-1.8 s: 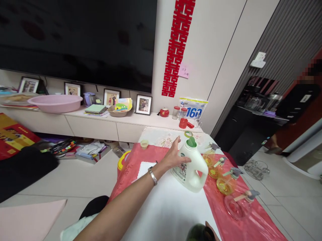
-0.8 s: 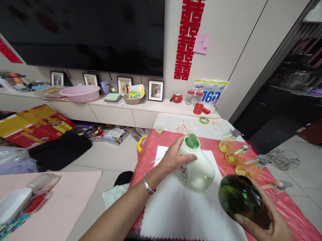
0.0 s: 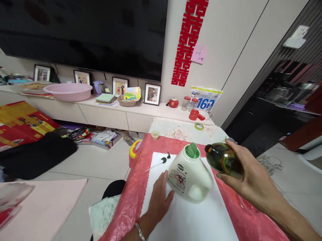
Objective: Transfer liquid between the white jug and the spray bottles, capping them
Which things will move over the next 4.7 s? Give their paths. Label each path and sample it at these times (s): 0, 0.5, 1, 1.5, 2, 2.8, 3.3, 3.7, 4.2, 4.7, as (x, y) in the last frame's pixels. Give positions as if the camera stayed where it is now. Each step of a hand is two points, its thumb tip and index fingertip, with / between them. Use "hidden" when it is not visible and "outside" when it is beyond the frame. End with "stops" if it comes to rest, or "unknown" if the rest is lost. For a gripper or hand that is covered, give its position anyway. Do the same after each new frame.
dark green bottle: (224, 159) (218, 151) (215, 149) (215, 149) (216, 150) (213, 146) (212, 145) (212, 144) (213, 144) (215, 143)
right hand: (220, 168)/(226, 141) (222, 159)/(219, 136) (221, 156)/(214, 134) (220, 156)/(215, 134) (220, 155)/(215, 134) (224, 153)/(212, 133) (223, 152)/(211, 133) (224, 150)/(210, 132) (227, 150)/(211, 131) (229, 149)/(212, 130)

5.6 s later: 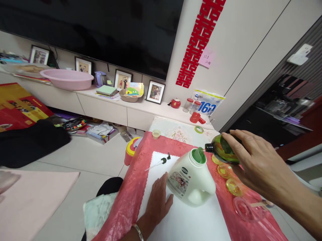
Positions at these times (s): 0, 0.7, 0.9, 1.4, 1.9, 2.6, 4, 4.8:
right hand: (237, 155)/(224, 136) (240, 152)/(227, 135) (240, 152)/(226, 135) (240, 151)/(229, 134) (239, 148)/(228, 133) (240, 150)/(226, 133) (241, 148)/(222, 134) (233, 146)/(218, 135)

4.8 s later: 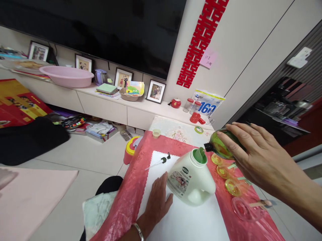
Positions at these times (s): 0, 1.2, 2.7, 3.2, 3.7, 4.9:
dark green bottle: (224, 144) (222, 142) (220, 142) (220, 142) (226, 146) (197, 161)
right hand: (235, 147)/(220, 136) (232, 147)/(217, 138) (229, 148)/(214, 140) (229, 148)/(214, 140) (230, 154)/(227, 136) (201, 166)/(201, 162)

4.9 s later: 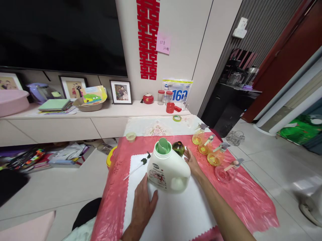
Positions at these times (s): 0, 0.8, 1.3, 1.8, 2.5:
dark green bottle: (179, 149) hidden hidden (164, 212) (153, 216)
dark pump head with tube: (144, 161) (146, 158) (123, 161) (86, 168) (89, 176)
left hand: (154, 189)/(147, 174) (144, 166)/(148, 159) (127, 162)/(128, 160) (89, 163)/(86, 159) (90, 176)/(86, 169)

